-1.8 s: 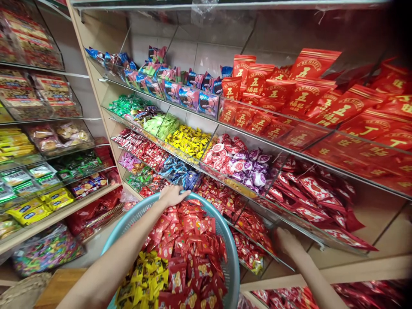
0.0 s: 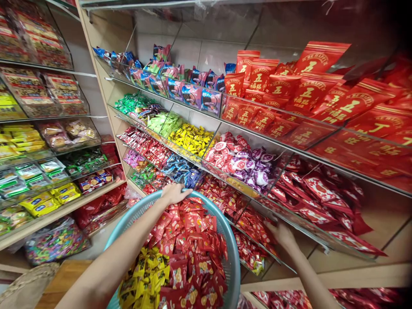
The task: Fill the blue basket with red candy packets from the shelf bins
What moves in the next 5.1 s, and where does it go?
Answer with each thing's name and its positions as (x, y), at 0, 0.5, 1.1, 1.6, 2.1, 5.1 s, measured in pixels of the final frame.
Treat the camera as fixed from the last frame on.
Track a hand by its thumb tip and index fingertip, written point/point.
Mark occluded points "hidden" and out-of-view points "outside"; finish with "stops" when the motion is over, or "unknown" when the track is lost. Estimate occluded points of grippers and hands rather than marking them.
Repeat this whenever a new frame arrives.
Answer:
handful of red candy packets: hidden (254, 222) (262, 225) (222, 240) (185, 221) hidden
left hand: (192, 191)/(183, 193) (192, 191)/(184, 192) (191, 187)/(184, 194) (191, 185)/(184, 194) (190, 183)/(183, 194) (176, 186)/(166, 195)
right hand: (265, 221)/(270, 214) (250, 218)/(258, 216) (259, 224)/(258, 217) (222, 248)/(213, 227) (185, 228)/(174, 214) (241, 224)/(242, 209)

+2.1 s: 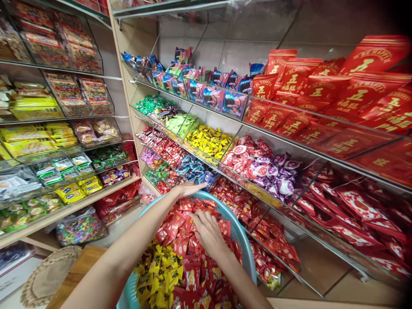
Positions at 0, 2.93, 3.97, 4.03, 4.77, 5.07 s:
handful of red candy packets: hidden (263, 226) (270, 227) (270, 227) (215, 235) (211, 238)
left hand: (205, 185)/(196, 194) (191, 187)/(181, 195) stops
right hand: (200, 230)/(189, 215) (257, 232)/(258, 216) unknown

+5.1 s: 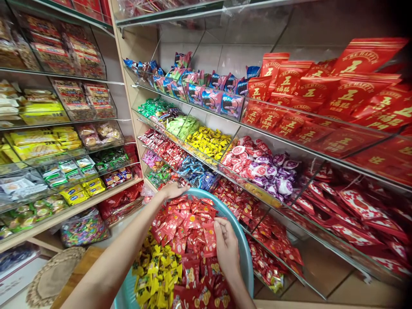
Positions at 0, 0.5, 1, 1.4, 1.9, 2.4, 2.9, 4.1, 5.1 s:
blue plastic basket: (185, 257) (186, 257) (184, 256) (185, 256) (184, 253) (185, 255) (185, 254) (186, 250) (187, 249)
handful of red candy packets: (210, 238) (222, 237) (218, 238) hidden hidden hidden hidden hidden hidden
handful of red candy packets: hidden hidden hidden hidden hidden hidden hidden (261, 232) (230, 222)
right hand: (217, 225)/(215, 221) (228, 225)/(221, 222) (225, 237)/(224, 222) (228, 214)/(227, 202) (214, 220)/(218, 204) (237, 229)/(238, 214) (263, 234)/(263, 216) (262, 231)/(258, 224) (228, 227)/(228, 214)

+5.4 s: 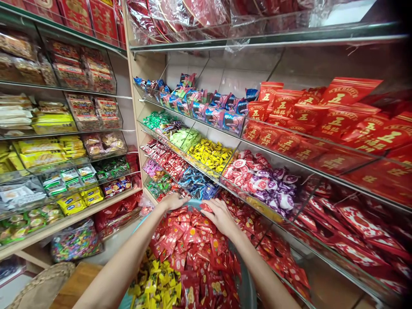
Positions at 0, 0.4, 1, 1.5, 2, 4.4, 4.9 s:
handful of red candy packets: (207, 209) (195, 209) hidden hidden hidden hidden hidden
right hand: (204, 212)/(201, 204) (190, 209)/(190, 200) (193, 219)/(191, 208) (278, 251)/(281, 239) unknown

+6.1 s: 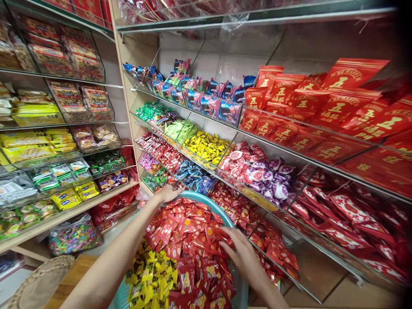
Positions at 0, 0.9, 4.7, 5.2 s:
handful of red candy packets: (224, 238) (213, 238) hidden hidden
right hand: (223, 243)/(219, 228) (218, 241)/(212, 236) unknown

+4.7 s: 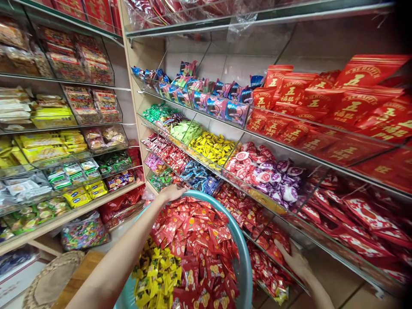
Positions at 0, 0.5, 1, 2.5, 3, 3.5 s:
handful of red candy packets: hidden (269, 238) (270, 234) (235, 235) (202, 208) (225, 218)

